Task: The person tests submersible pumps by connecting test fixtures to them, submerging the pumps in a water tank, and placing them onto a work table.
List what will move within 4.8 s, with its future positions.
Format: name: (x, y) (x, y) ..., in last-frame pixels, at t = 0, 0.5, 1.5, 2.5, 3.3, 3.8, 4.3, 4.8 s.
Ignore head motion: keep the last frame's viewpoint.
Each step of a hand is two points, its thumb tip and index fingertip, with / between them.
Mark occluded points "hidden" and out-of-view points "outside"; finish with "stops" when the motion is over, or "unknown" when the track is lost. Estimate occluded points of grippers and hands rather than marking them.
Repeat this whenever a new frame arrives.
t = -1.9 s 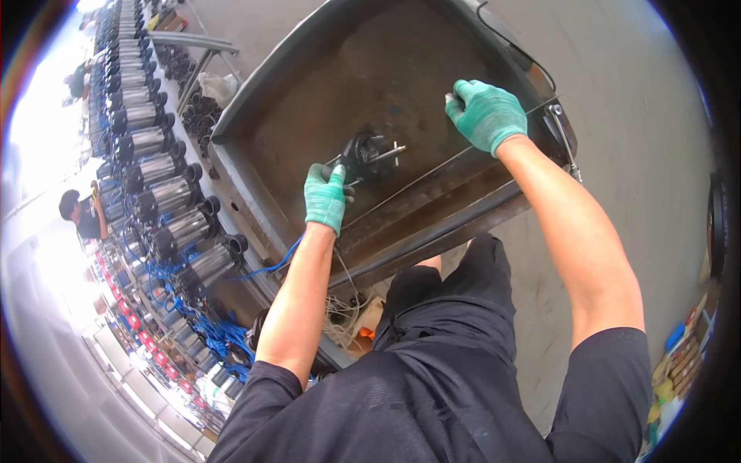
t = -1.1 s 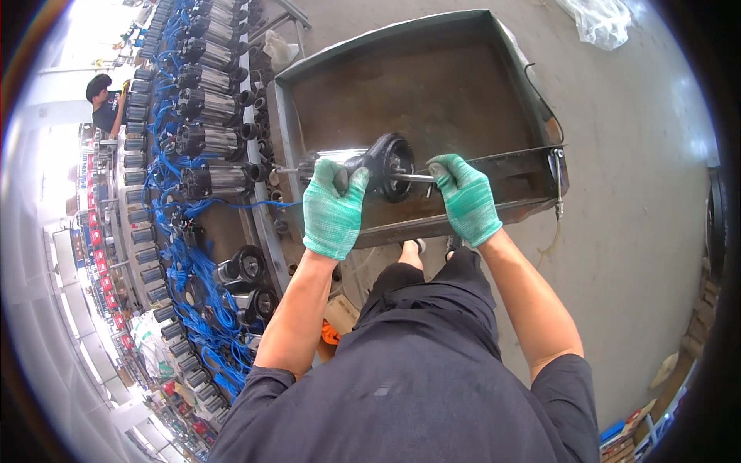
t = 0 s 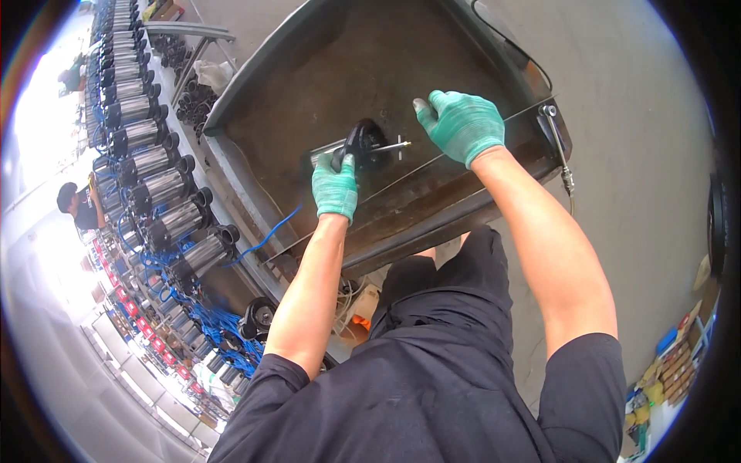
steel and black submersible pump with test fixtures: (345, 150) (348, 153) (348, 152) (347, 153) (299, 213) (359, 236) (366, 229) (366, 229)
left hand: (351, 155)/(346, 159) (348, 158)/(342, 166) (352, 158)/(345, 166) (353, 155)/(345, 165) (321, 222)/(308, 253) (397, 238)/(387, 244) (330, 326)/(327, 314) (377, 371)/(379, 367)

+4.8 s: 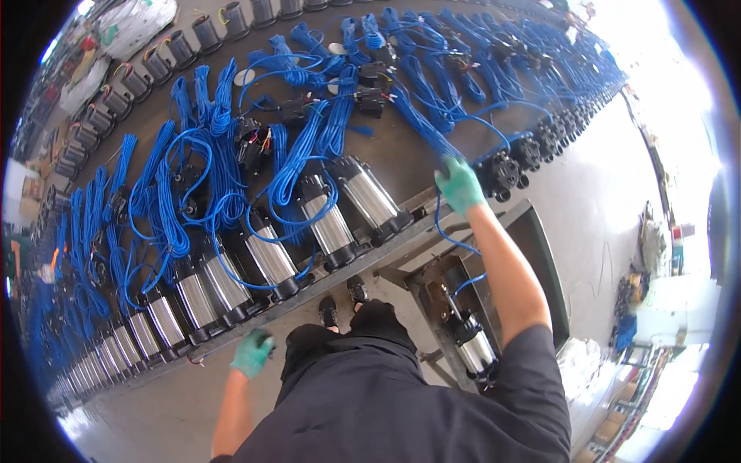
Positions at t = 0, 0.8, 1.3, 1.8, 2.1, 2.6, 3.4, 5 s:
bundled blue power cable with plug: (424, 125) (468, 46) (312, 224) (317, 234) (329, 233) (342, 222) (325, 237) (336, 216)
black test socket with thin wires: hidden (198, 362) (198, 362) (193, 372) (190, 363) (192, 382) (226, 322) (234, 282)
left hand: (273, 340)/(271, 336) (286, 414)/(287, 414) (291, 408)/(293, 408) (210, 357)/(200, 361) (203, 345)/(200, 349) (219, 372)/(214, 356) (260, 306)/(241, 291) (241, 268)/(231, 257)
right hand: (439, 172)/(447, 154) (439, 72)/(449, 56) (364, 205)/(332, 193) (290, 255)/(281, 238) (293, 261)/(284, 248) (285, 258)/(277, 251) (266, 282)/(267, 275) (501, 356)/(505, 353)

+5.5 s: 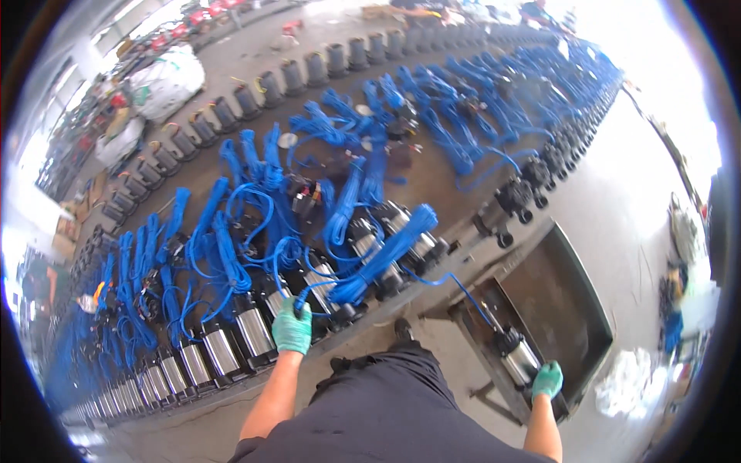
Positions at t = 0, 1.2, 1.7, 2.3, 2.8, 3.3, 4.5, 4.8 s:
black test socket with thin wires: (295, 311) (300, 308) (301, 308) (301, 307) (299, 306) (316, 311) (280, 382) (277, 371)
left hand: (307, 304)/(299, 301) (310, 302)/(302, 298) (310, 302)/(303, 300) (310, 303)/(302, 299) (310, 304)/(298, 297) (331, 313)/(314, 308) (285, 386)/(276, 376) (280, 367)/(280, 365)
right hand: (548, 365)/(548, 365) (551, 360)/(550, 360) (551, 359)/(550, 360) (552, 359)/(551, 360) (547, 356)/(550, 354) (336, 299)/(322, 310) (301, 334)/(306, 333) (276, 360)/(265, 343)

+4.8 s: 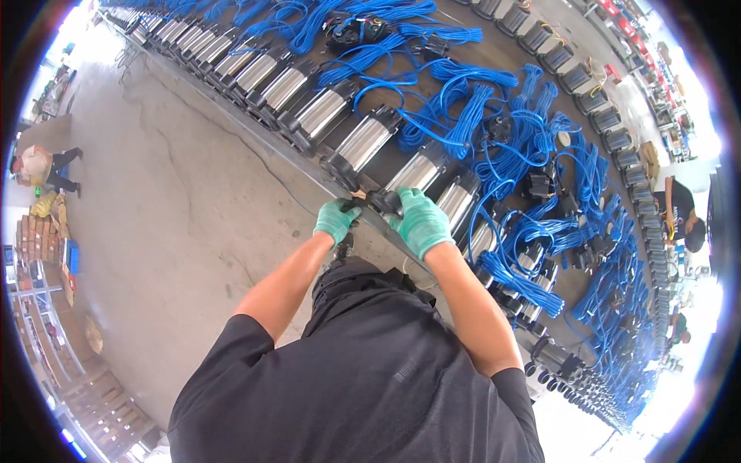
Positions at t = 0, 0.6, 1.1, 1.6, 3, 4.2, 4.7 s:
steel and black submersible pump with test fixtures: (458, 427) (458, 427) (458, 427) (458, 427) (439, 429) (432, 433) (432, 437)
black test socket with thin wires: (352, 205) (367, 205) (364, 208) (379, 253) hidden hidden hidden
left hand: (360, 208)/(359, 204) (367, 212)/(362, 202) (362, 216)/(361, 203) (387, 260)/(392, 253) (436, 426)/(423, 425) (415, 420)/(434, 437) (415, 427)/(433, 441)
right hand: (391, 214)/(403, 193) (391, 217)/(401, 203) (427, 244)/(448, 224) (424, 383)/(433, 380) (415, 418)/(419, 417) (416, 426)/(424, 424) (415, 425)/(422, 421)

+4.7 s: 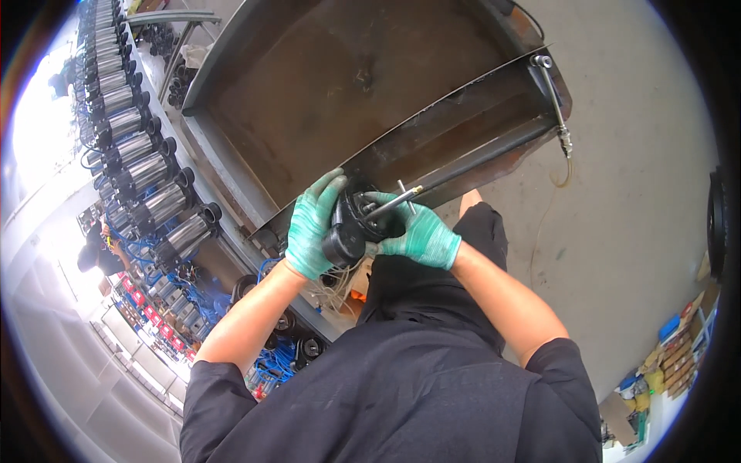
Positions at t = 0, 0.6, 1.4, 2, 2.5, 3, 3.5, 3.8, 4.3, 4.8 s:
steel and black submersible pump with test fixtures: (339, 222) (328, 242) (334, 237) (333, 229) (333, 234) (331, 234) (323, 241) (312, 259) (209, 320) (274, 119)
metal air inflator chuck on hose: (556, 102) (556, 102) (556, 102) (551, 88) (456, 207) (448, 201) (525, 134) (563, 98) (559, 85) (559, 97)
left hand: (374, 246)/(342, 175) (338, 219)/(363, 208) (337, 221)/(363, 208) (372, 240)/(330, 191) (381, 242)/(336, 188) (382, 241)/(345, 191) (373, 244)/(325, 215) (372, 216)/(363, 216) (254, 250)/(255, 244) (287, 100)/(286, 103)
right hand: (374, 250)/(368, 200) (378, 255)/(371, 218) (380, 251)/(374, 216) (533, 99)/(559, 74) (431, 169)/(423, 178) (419, 165)/(415, 176) (506, 102)/(498, 79) (544, 63)/(545, 47) (536, 38)/(549, 33) (441, 33)/(446, 20)

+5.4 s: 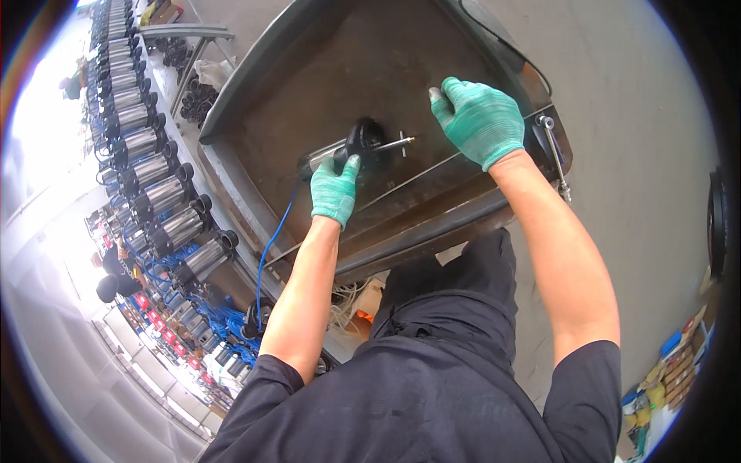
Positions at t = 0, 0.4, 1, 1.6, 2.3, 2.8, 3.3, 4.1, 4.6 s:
steel and black submersible pump with test fixtures: (340, 152) (340, 159) (339, 160) (340, 159) (338, 157) (314, 176) (304, 268) (378, 226) (382, 224)
left hand: (356, 158)/(346, 159) (352, 167)/(349, 166) (352, 165)/(349, 163) (351, 163)/(348, 162) (350, 160)/(347, 160) (318, 193)/(317, 190) (346, 266)/(327, 264) (294, 266)/(288, 263) (313, 238)/(323, 243)
right hand: (437, 90)/(454, 98) (435, 93)/(451, 100) (434, 93)/(451, 103) (434, 95)/(448, 101) (435, 90)/(452, 101) (435, 104)/(438, 94) (439, 220)/(398, 185) (445, 200)/(450, 203) (463, 205)/(452, 201)

